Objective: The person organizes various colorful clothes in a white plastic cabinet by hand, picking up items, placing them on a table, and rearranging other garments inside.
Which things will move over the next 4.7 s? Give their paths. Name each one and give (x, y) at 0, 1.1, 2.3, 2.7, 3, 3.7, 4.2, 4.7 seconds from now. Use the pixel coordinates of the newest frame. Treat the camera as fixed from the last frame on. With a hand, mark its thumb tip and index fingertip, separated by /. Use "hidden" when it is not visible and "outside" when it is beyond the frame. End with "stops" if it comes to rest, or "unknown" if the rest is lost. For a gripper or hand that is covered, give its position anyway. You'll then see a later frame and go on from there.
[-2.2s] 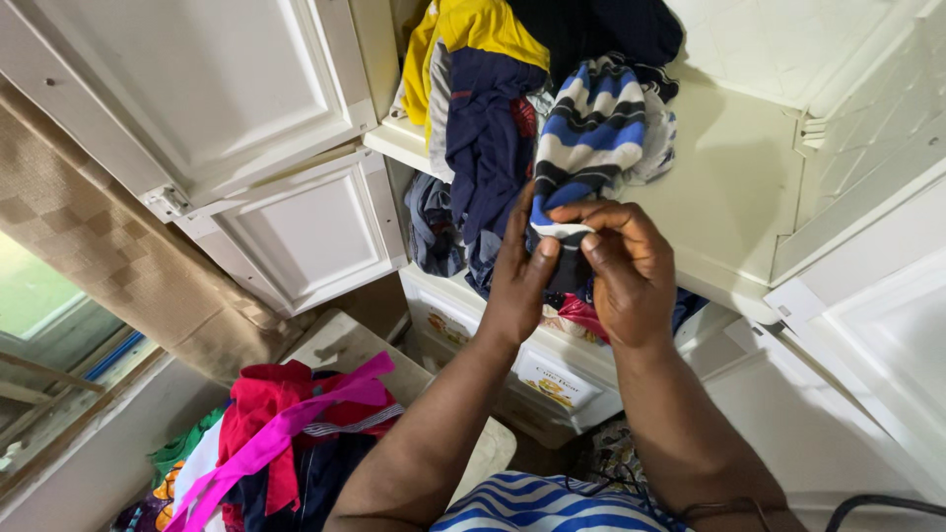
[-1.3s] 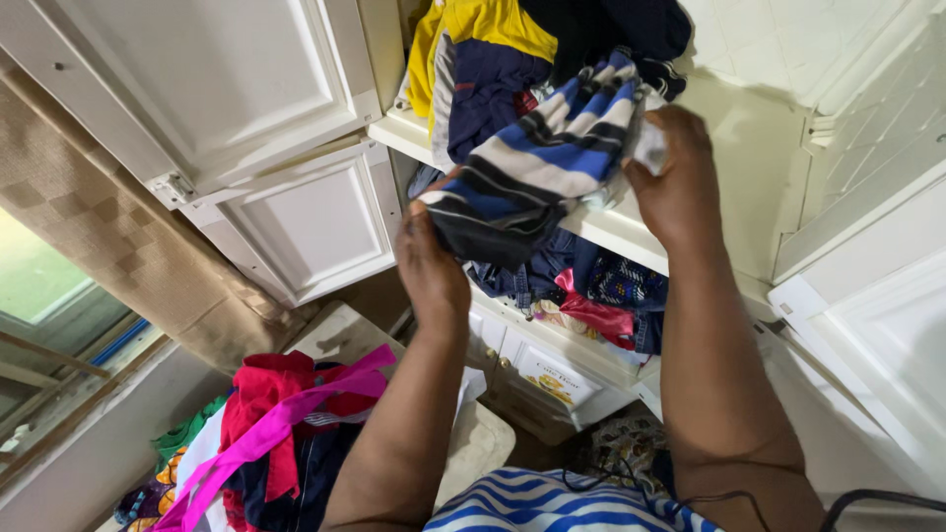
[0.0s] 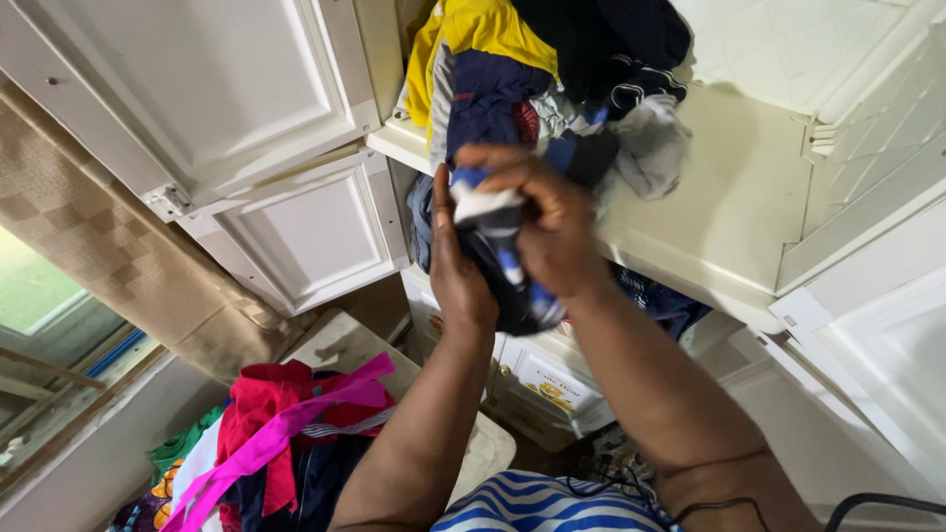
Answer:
blue, black and white striped garment: (506, 244) (438, 260) (422, 276) (451, 255) (462, 252) (481, 249) (472, 240) (477, 256)
pale mint garment: (559, 115) (559, 115) (559, 115) (559, 115) (559, 115) (559, 115) (548, 175) (564, 199)
left hand: (441, 218)/(450, 173) (367, 233)/(368, 214) (337, 254)/(344, 236) (375, 214)/(406, 200) (406, 205)/(437, 201) (430, 200)/(457, 202) (424, 198)/(454, 198) (428, 208)/(461, 206)
right hand: (497, 219)/(485, 193) (569, 225)/(589, 160) (593, 222)/(582, 204) (574, 202)/(565, 185) (559, 93)/(574, 70) (570, 180)/(572, 176) (571, 157)/(574, 151) (630, 165)/(640, 149)

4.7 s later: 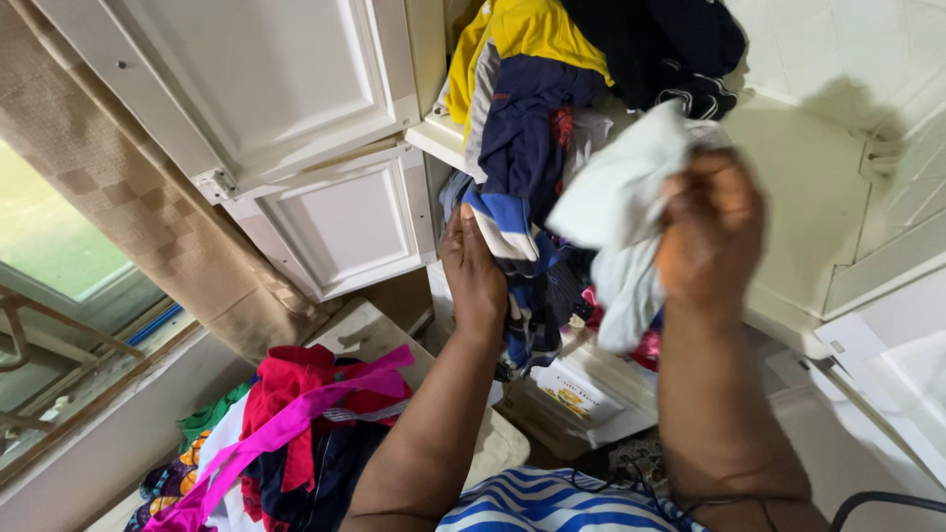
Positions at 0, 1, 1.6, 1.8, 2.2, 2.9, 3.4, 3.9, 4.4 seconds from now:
blue, black and white striped garment: (514, 259) (256, 452) (269, 483) (229, 509) (234, 510) (223, 478) stops
pale mint garment: (624, 207) (274, 413) (283, 440) (288, 406) (292, 413) (287, 424) stops
black garment: (618, 37) (618, 37) (618, 37) (618, 37) (618, 37) (618, 37) (618, 37) outside outside
left hand: (465, 208)/(496, 208) (198, 399)/(233, 375) (232, 406)/(213, 394) (285, 412)/(257, 402) (284, 425)/(259, 414) (315, 325)/(293, 297) (490, 211)/(469, 174) (567, 151)/(542, 113) (583, 137)/(533, 84)
right hand: (674, 177)/(685, 161) (362, 329)/(364, 320) (294, 400)/(289, 384) (310, 429)/(295, 397) (317, 453)/(292, 417) (368, 333)/(361, 308) (594, 110)/(610, 77) (647, 44)/(665, 38) (753, 4)/(757, 12)

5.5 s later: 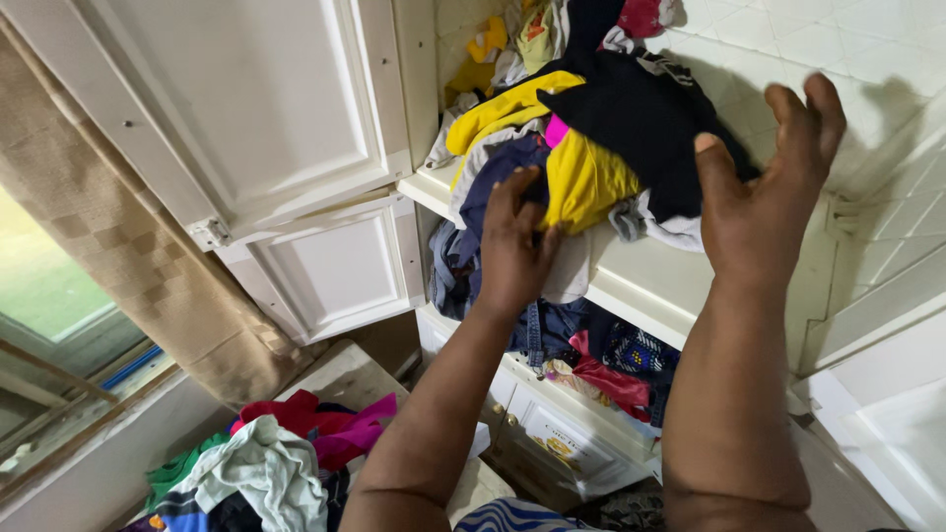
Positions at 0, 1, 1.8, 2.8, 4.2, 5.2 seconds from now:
black garment: (650, 126) (717, 151) (635, 211) (551, 210) (534, 231) (487, 175)
bunch of yellow, pink and navy clothes: (547, 166) (554, 178) (488, 204) (564, 307) (626, 150) (592, 221)
left hand: (559, 226)/(541, 216) (606, 230)/(565, 152) (644, 276)/(582, 149) (457, 165)/(458, 167) (573, 271)/(517, 183) (465, 207)/(439, 180)
right hand: (710, 138)/(763, 97) (855, 93)/(838, 108) (699, 163)/(687, 171) (672, 180)/(658, 153) (553, 165)/(531, 125) (614, 232)/(672, 168)

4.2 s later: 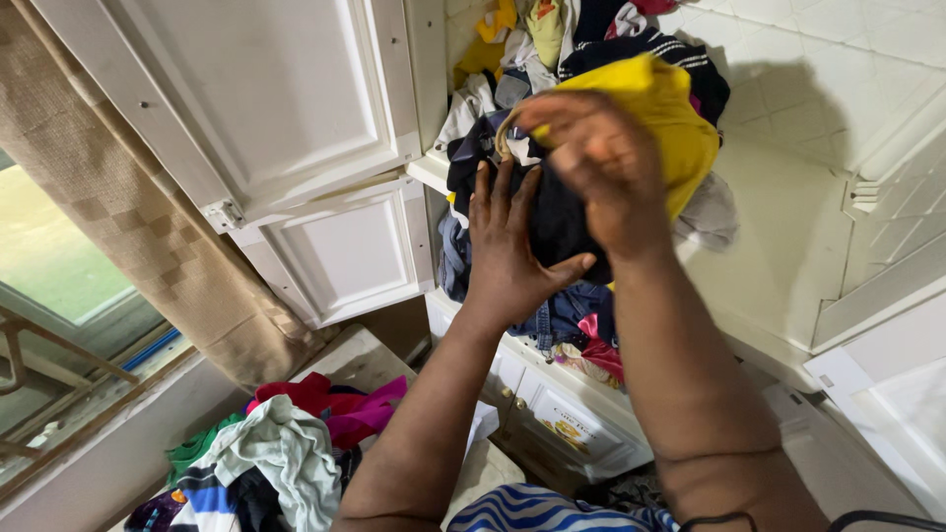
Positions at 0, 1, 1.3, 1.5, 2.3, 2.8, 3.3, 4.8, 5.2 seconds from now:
black garment: (550, 214) (503, 162) (488, 165) (493, 176) (424, 199) (386, 217) hidden hidden (148, 474)
bunch of yellow, pink and navy clothes: (643, 133) (607, 209) (602, 204) (595, 206) (524, 201) (480, 216) (419, 264) (271, 432) (270, 432)
left hand: (588, 256)/(533, 168) (480, 195)/(455, 168) (466, 198)/(453, 170) (476, 218)/(450, 190) (473, 226)/(461, 205) (435, 243)/(438, 216) (400, 272)/(425, 245) (228, 453)/(250, 417) (202, 466)/(209, 443)
right hand: (571, 145)/(549, 107) (629, 218)/(689, 154) (637, 203)/(661, 180) (624, 188)/(650, 150) (536, 251)/(548, 180) (519, 215)/(535, 166) (453, 263)/(459, 209) (328, 355)/(318, 340) (369, 375)/(368, 359)

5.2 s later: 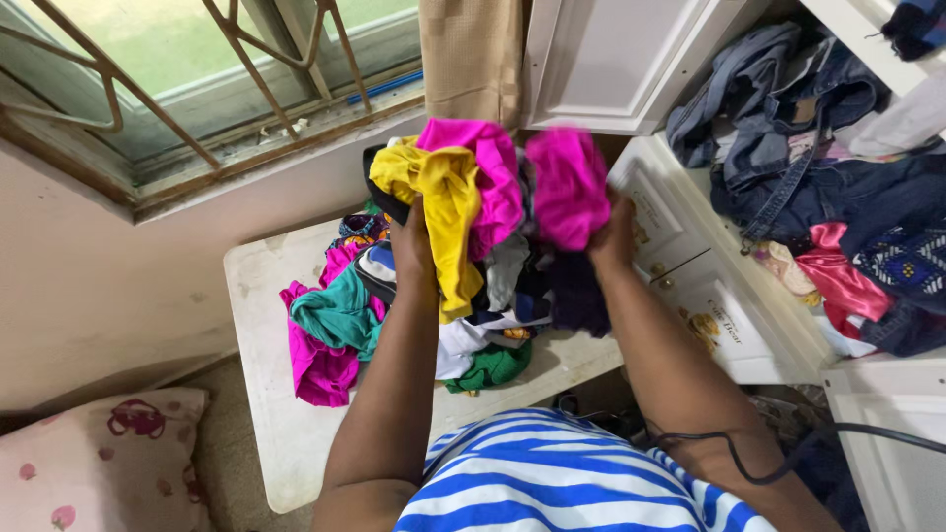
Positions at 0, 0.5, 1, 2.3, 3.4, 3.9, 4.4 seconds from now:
black garment: (381, 180) (390, 193) (444, 194) (430, 203) (430, 222) stops
bunch of yellow, pink and navy clothes: (476, 199) (478, 224) (507, 235) (482, 237) stops
left hand: (418, 198)/(423, 184) (426, 210)/(417, 197) (474, 235)/(449, 211) (451, 237)/(423, 222) (517, 220)/(499, 184) (606, 214)/(609, 197) (844, 213)/(850, 169)
right hand: (577, 195)/(580, 181) (581, 242)/(581, 235) (538, 248)/(554, 224) (471, 258)/(486, 228) (566, 231)/(580, 196) (733, 227)/(747, 201) outside

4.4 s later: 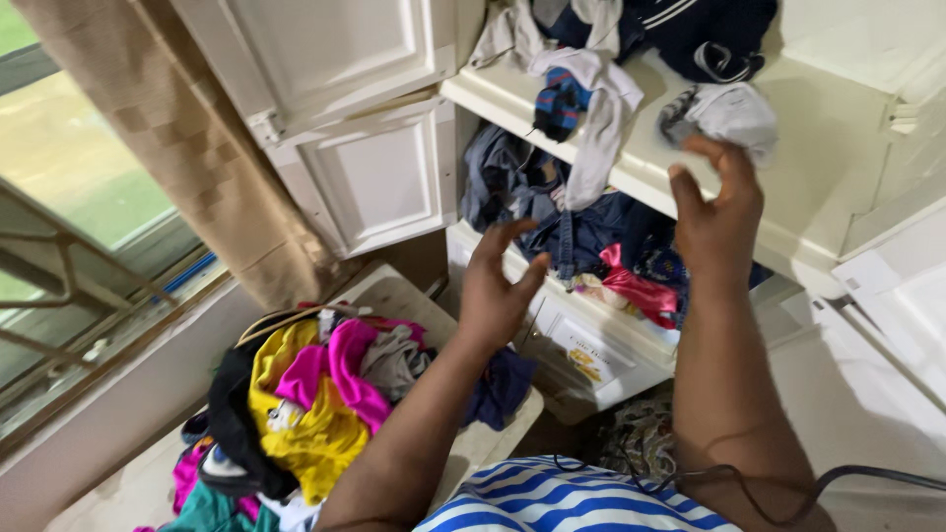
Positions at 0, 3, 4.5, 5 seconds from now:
pale yellow garment with navy trim: hidden outside (763, 118) (589, 231)
left hand: (543, 259)/(529, 226) (613, 42)/outside (634, 161)/(636, 170) (522, 264)/(522, 242)
right hand: (675, 170)/(691, 146) outside (901, 27)/(870, 20) (656, 146)/(643, 184)

